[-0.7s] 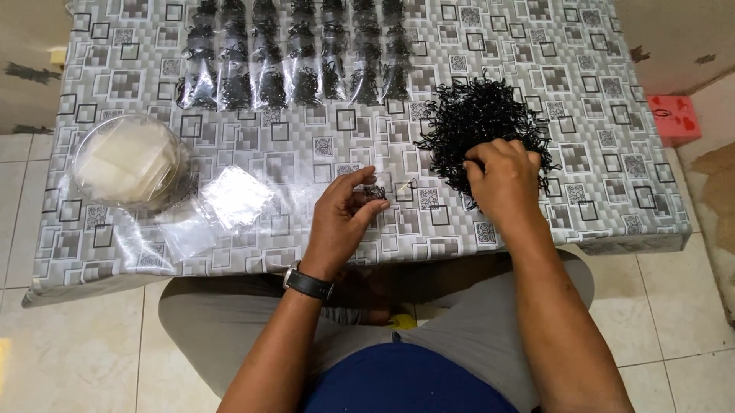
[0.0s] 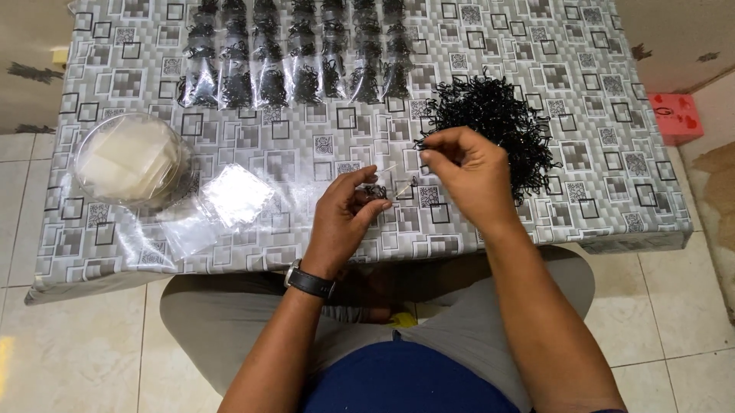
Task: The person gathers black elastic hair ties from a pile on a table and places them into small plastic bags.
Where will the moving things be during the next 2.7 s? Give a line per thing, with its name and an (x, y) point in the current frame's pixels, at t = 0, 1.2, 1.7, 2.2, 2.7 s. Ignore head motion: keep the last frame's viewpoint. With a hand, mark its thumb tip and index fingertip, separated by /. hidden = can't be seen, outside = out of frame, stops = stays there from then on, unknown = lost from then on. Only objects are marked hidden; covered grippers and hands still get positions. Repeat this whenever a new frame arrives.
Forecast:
small clear plastic bag with black hair ties: (380, 188) (371, 185) (368, 186) (367, 189) (362, 189)
left hand: (388, 200)/(373, 165) (378, 197)/(360, 162) (376, 197)/(358, 163) stops
right hand: (425, 157)/(424, 140) (398, 173)/(412, 145) (407, 174)/(418, 155) (458, 175)/(461, 171) (463, 170)/(463, 165)

